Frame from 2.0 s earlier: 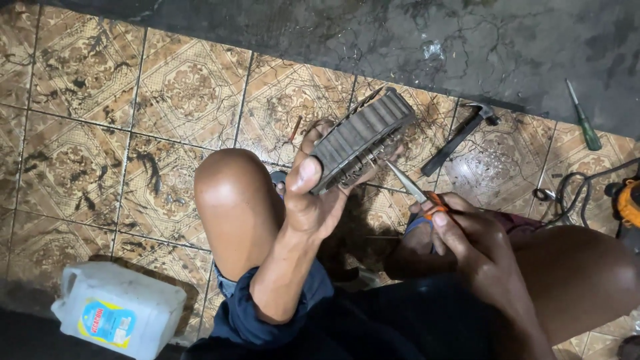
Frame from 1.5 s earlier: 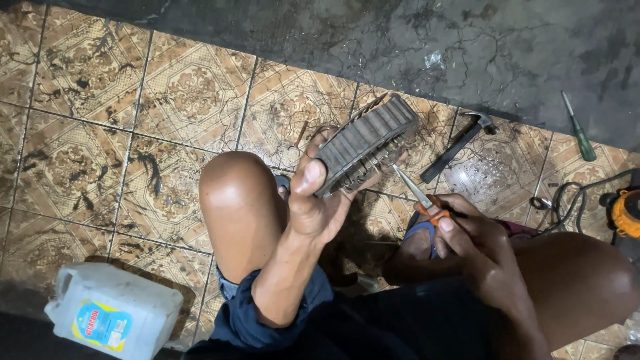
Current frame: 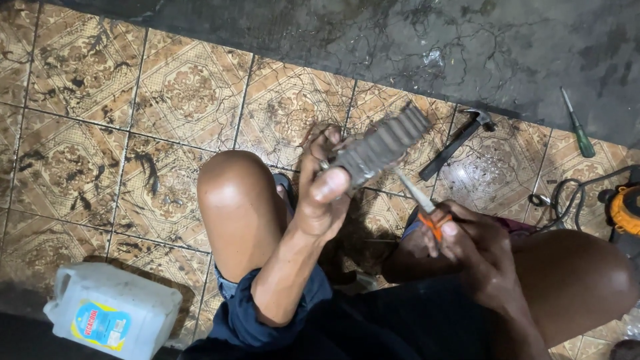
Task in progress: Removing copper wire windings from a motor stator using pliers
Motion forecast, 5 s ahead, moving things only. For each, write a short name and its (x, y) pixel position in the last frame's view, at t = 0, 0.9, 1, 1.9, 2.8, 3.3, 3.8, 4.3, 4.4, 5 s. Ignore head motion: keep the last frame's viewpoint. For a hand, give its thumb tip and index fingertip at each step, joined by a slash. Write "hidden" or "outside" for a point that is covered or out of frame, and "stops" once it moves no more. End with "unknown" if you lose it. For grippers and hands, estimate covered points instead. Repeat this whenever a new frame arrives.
gray ring-shaped motor stator: (378, 148) (394, 155) (393, 157) (407, 189) (408, 191) (354, 138) (341, 143) (373, 164) (379, 168) (379, 153)
orange-handled needle-nose pliers: (430, 213) (424, 198) (423, 200) (441, 194) (438, 194) (421, 224) (424, 223) (432, 216) (433, 221) (416, 218)
left hand: (341, 179)/(344, 136) (365, 197)/(356, 137) (371, 199)/(373, 146) (418, 244)/(362, 143) (426, 243)/(365, 144) (312, 171)/(326, 136) (288, 191)/(303, 131) (327, 202)/(345, 127) (338, 208)/(353, 127) (330, 180)/(343, 137)
right hand: (448, 233)/(427, 244) (416, 212)/(411, 205) (415, 213)/(410, 204) (460, 232)/(462, 228) (451, 230)/(447, 229) (423, 244)/(414, 244) (437, 249)/(425, 244) (459, 229)/(433, 232) (455, 233)/(427, 238) (437, 239)/(411, 229)

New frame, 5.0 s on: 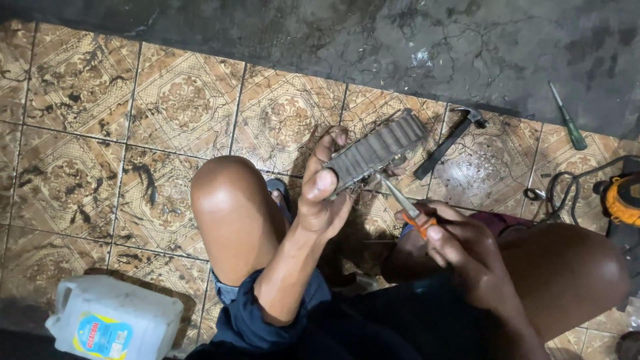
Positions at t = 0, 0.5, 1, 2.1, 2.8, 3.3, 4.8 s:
gray ring-shaped motor stator: (376, 152) (381, 163) (354, 144) (391, 173) (352, 131) (352, 153) (358, 150)
orange-handled needle-nose pliers: (416, 216) (428, 212) (453, 208) (425, 208) (433, 252) (419, 230) (420, 230)
left hand: (330, 180)/(341, 138) (342, 195)/(348, 138) (312, 179)/(321, 126) (371, 193)/(366, 159) (322, 151)/(338, 120) (306, 185)/(319, 139) (313, 173)/(332, 132)
right hand: (437, 235)/(412, 227) (454, 216)/(416, 220) (465, 234)/(449, 219) (422, 221)/(421, 224) (443, 278)/(428, 277) (438, 248)/(419, 241) (445, 248)/(430, 253)

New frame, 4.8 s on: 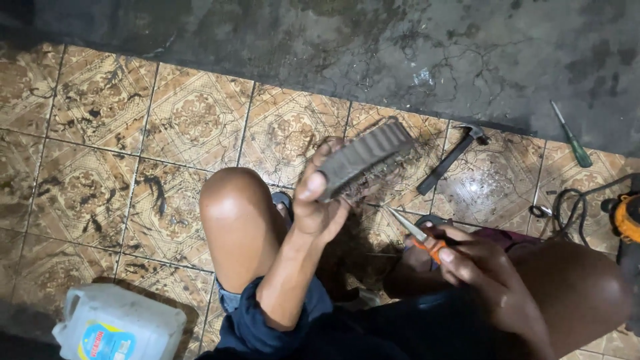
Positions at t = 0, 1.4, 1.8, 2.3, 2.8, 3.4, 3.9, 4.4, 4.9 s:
gray ring-shaped motor stator: (364, 160) (370, 167) (352, 169) (382, 197) (376, 164) (372, 179) (392, 192) (392, 186) (396, 175)
orange-handled needle-nose pliers: (427, 241) (426, 260) (439, 233) (423, 240) (407, 250) (433, 234) (441, 246) (431, 258) (445, 219)
left hand: (320, 182)/(339, 143) (334, 197)/(341, 149) (300, 199)/(329, 143) (339, 227)/(356, 157) (341, 190)/(352, 151) (321, 206)/(345, 157) (360, 223)/(366, 160) (366, 214)/(375, 161) (371, 192)/(367, 165)
right hand: (452, 259)/(438, 265) (437, 284)/(434, 259) (455, 275)/(460, 247) (444, 238)/(412, 247) (417, 273)/(406, 276) (456, 267)/(445, 248) (443, 265)/(433, 277) (437, 276)/(419, 279) (469, 238)/(467, 262)

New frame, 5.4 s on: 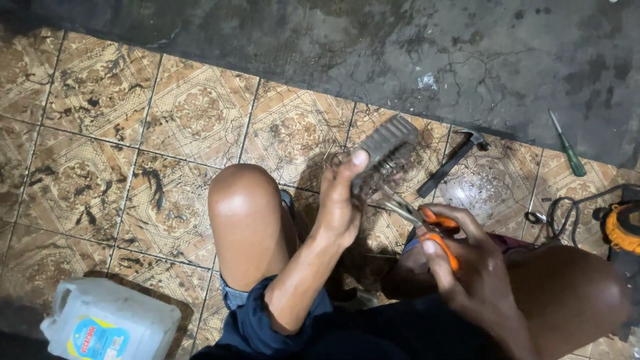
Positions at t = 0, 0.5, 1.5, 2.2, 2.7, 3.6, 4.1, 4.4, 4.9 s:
gray ring-shaped motor stator: (384, 155) (393, 164) (428, 201) (423, 196) (417, 198) (412, 197) (419, 213) (392, 192) (393, 177)
orange-handled needle-nose pliers: (425, 225) (429, 211) (421, 196) (438, 212) (423, 215) (402, 205) (421, 194) (419, 231) (546, 213)
left hand: (364, 167)/(371, 161) (367, 189)/(372, 164) (432, 242)/(391, 153) (427, 241)/(378, 147) (419, 243)/(376, 147) (407, 248)/(379, 145) (413, 259)/(379, 145) (376, 236)/(363, 134) (414, 218)/(335, 126)
right hand: (430, 252)/(418, 244) (430, 231)/(423, 230) (440, 224)/(432, 240) (463, 235)/(453, 259) (440, 238)/(439, 266) (430, 226)/(428, 237) (445, 213)/(431, 203) (437, 236)/(425, 247) (546, 241)/(548, 216)

